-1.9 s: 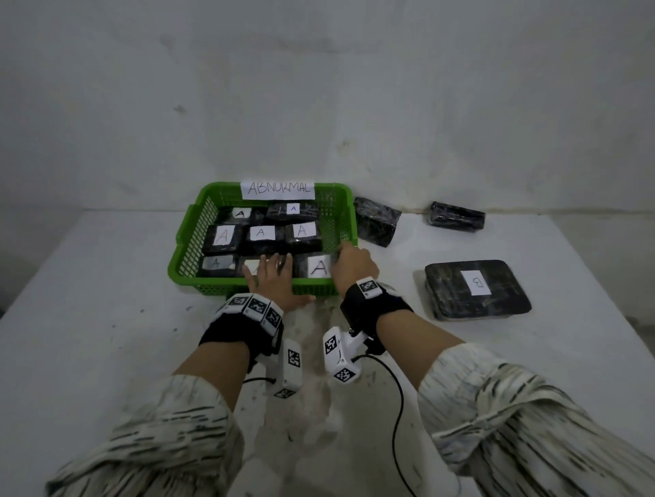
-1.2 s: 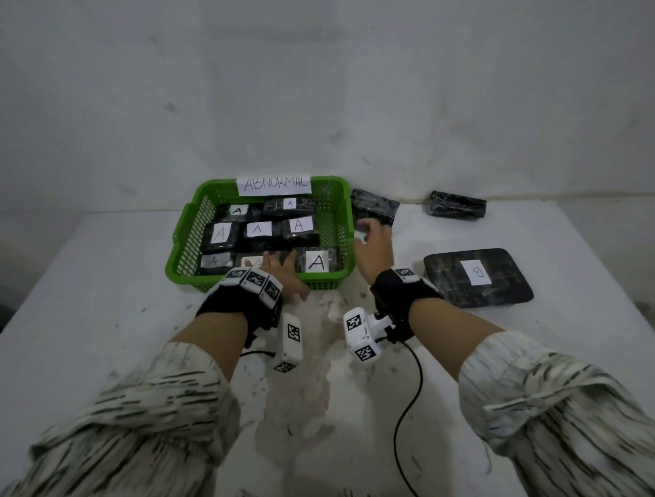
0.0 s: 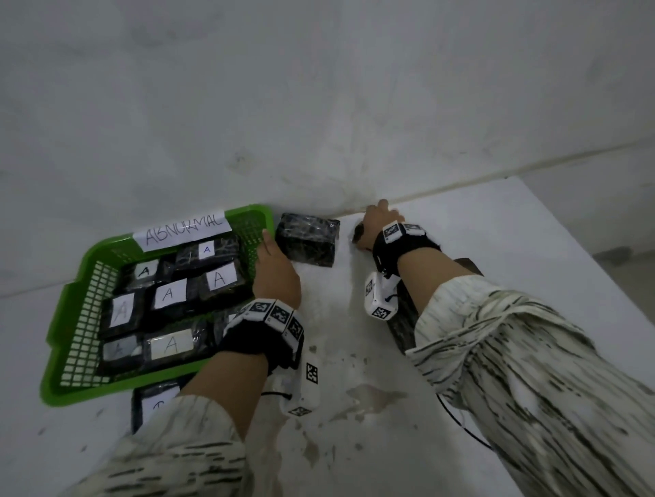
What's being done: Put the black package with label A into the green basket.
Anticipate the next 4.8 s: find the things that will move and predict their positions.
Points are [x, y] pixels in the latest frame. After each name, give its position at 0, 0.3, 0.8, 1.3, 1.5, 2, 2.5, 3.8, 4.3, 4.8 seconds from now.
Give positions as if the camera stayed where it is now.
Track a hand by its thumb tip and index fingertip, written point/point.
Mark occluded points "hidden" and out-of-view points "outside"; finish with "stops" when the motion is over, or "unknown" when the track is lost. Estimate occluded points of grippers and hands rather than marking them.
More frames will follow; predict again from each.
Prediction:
slim black package with label A: [359, 234] [342, 236] [273, 311] [258, 350] [259, 345] [262, 315] [238, 338] [251, 350] [255, 338] [243, 336]
left hand: [280, 268]/[259, 229] [294, 241]/[276, 227] [267, 256]/[261, 251] [251, 296]/[246, 269] [255, 296]/[246, 267] [265, 328]/[253, 285] [229, 307]/[218, 278] [254, 323]/[247, 287] [254, 329]/[241, 286] [247, 329]/[231, 287]
right hand: [361, 232]/[374, 218] [311, 234]/[325, 215] [273, 271]/[277, 240] [254, 285]/[265, 265] [260, 296]/[260, 280] [267, 295]/[271, 276] [248, 350]/[262, 285] [255, 305]/[255, 285] [254, 311]/[254, 282] [247, 351]/[243, 296]

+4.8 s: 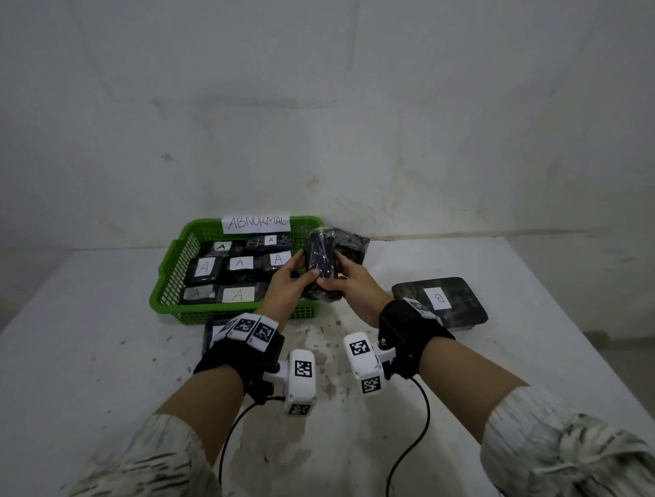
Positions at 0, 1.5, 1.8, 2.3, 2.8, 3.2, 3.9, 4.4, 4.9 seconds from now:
slim black package with label A: [322, 264] [316, 273] [322, 273] [318, 271] [313, 267] [315, 273] [321, 284] [318, 271] [308, 274]
left hand: [316, 272]/[305, 249] [314, 262]/[300, 238] [324, 274]/[302, 244] [312, 271]/[304, 245] [302, 248]/[317, 248] [304, 250]/[300, 240] [320, 259]/[312, 244] [320, 268]/[298, 249] [300, 261]/[295, 250]
right hand: [316, 282]/[316, 252] [323, 255]/[319, 248] [328, 261]/[319, 268] [318, 275]/[311, 261] [322, 273]/[318, 251] [322, 273]/[336, 262] [328, 256]/[327, 269] [323, 265]/[319, 268] [318, 263]/[319, 240]

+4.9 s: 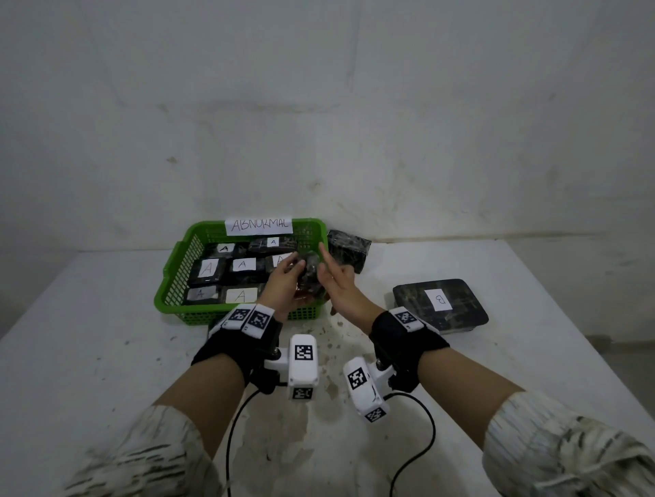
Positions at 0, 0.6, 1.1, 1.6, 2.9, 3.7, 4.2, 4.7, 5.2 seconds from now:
slim black package with label A: [310, 275] [312, 280] [320, 279] [330, 287] [304, 274] [280, 266] [275, 276] stops
left hand: [303, 261]/[297, 251] [307, 267]/[315, 267] [318, 300]/[318, 254] [321, 261]/[335, 255] [263, 273]/[262, 285] [268, 289]/[252, 273] [267, 294]/[258, 275] stops
right hand: [320, 263]/[321, 241] [304, 276]/[309, 255] [330, 244]/[318, 248] [327, 256]/[311, 266] [322, 270]/[332, 265] [294, 260]/[297, 258] [290, 267]/[295, 259] [291, 272]/[296, 268] [294, 275]/[297, 273]

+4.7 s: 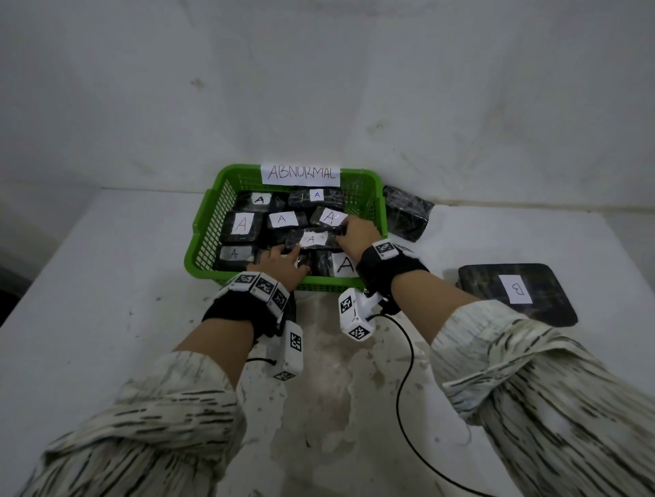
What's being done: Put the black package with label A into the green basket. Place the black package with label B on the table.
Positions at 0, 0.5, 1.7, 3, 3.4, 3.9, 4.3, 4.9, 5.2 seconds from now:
black wrapped package with label B: [407, 212] [407, 212] [407, 212] [407, 267] [398, 276] [404, 275] [398, 264] [400, 258] [390, 258]
left hand: [307, 265]/[297, 243] [306, 264]/[295, 242] [398, 237]/[379, 207] [414, 262]/[386, 202] [393, 243]/[392, 232] [397, 252]/[389, 224] [399, 259]/[379, 216] [394, 262]/[381, 223] [377, 260]/[367, 222]
right hand: [337, 237]/[343, 232] [340, 240]/[343, 237] [409, 233]/[429, 184] [444, 222]/[409, 237] [413, 239]/[399, 239] [406, 250]/[394, 238] [403, 256]/[392, 242] [395, 279]/[396, 241] [405, 254]/[420, 220]

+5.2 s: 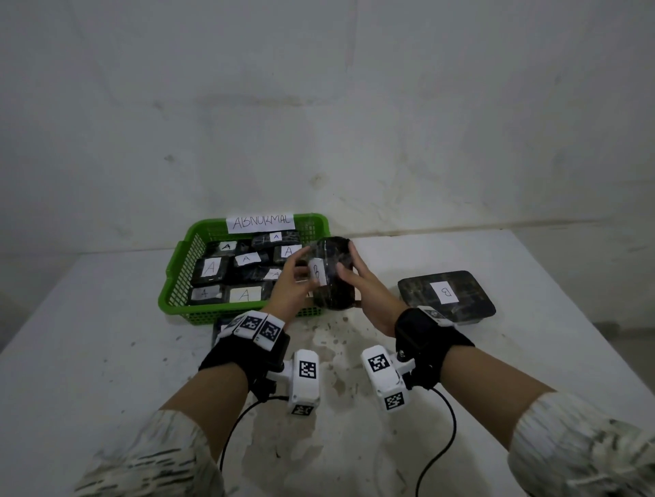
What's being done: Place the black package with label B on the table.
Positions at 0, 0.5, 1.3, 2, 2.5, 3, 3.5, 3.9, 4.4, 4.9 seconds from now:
black wrapped package with label B: [331, 273] [319, 285] [330, 279] [328, 271] [323, 285] [327, 285] [330, 282] [325, 280] [327, 277] [306, 286]
left hand: [319, 274]/[309, 246] [319, 255]/[311, 256] [331, 247]/[318, 245] [326, 268]/[313, 251] [325, 257]/[316, 245] [322, 257]/[328, 250] [321, 264]/[327, 252] [319, 271]/[323, 259] [322, 278]/[315, 255] [309, 253]/[290, 250]
right hand: [336, 264]/[349, 240] [336, 262]/[347, 255] [330, 256]/[332, 249] [326, 280]/[331, 249] [331, 253]/[345, 241] [330, 256]/[323, 253] [326, 271]/[324, 260] [318, 286]/[324, 261] [318, 296]/[339, 255] [325, 268]/[322, 249]

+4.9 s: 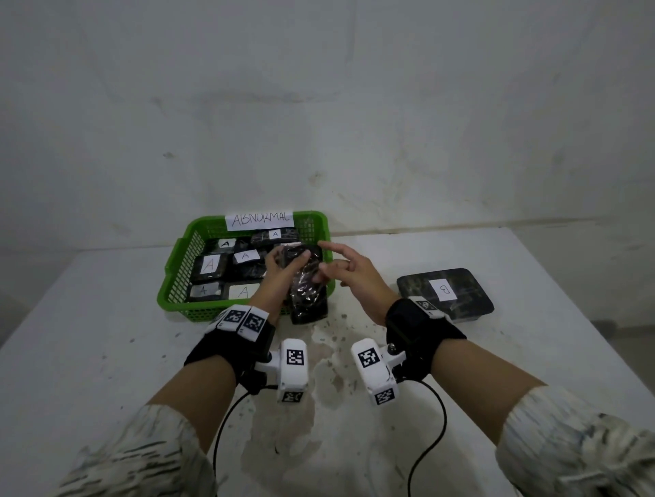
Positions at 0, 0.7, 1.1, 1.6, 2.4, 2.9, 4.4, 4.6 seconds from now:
black wrapped package with label B: [305, 283] [317, 282] [318, 273] [324, 268] [323, 274] [322, 270] [332, 262] [327, 266]
left hand: [308, 250]/[289, 247] [311, 253]/[320, 253] [311, 256]/[318, 252] [317, 268]/[322, 255] [320, 258]/[313, 240] [316, 264]/[317, 249] [323, 248]/[317, 254] [320, 247]/[310, 257]
right hand: [325, 265]/[321, 246] [312, 258]/[322, 242] [316, 273]/[322, 242] [318, 274]/[325, 248] [326, 255]/[325, 252] [322, 267]/[324, 258] [341, 252]/[341, 255] [331, 251]/[334, 255]

